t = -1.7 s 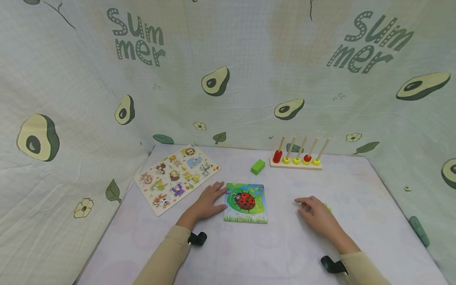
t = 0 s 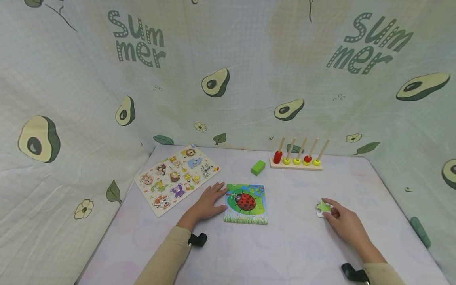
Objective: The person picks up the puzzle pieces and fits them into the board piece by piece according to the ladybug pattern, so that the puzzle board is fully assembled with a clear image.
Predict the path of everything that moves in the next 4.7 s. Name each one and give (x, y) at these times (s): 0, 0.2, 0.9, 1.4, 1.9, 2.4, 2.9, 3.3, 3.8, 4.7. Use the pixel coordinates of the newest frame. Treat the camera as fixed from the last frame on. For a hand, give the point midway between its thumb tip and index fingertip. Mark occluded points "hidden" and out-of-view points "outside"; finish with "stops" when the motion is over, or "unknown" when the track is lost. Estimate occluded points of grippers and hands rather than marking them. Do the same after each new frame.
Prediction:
green and white puzzle piece: (323, 209) (322, 208) (315, 208) (300, 208) (286, 210) (272, 211) (262, 211) (259, 211) stops
right hand: (329, 210) (330, 210) (323, 209) (308, 208) (292, 211) (278, 212) (268, 213) (263, 213) (262, 214) (261, 217)

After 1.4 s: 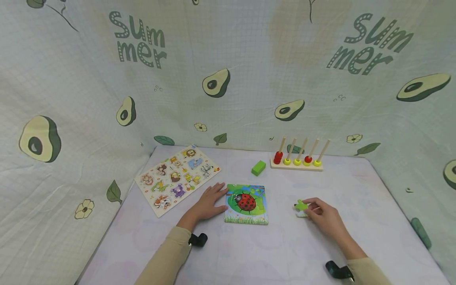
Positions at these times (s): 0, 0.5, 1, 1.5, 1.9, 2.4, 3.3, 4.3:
green and white puzzle piece: (301, 208) (287, 211) (273, 212) (262, 212) (259, 212) stops
right hand: (308, 209) (293, 211) (279, 212) (268, 213) (264, 213) (262, 214) (261, 217) (262, 218)

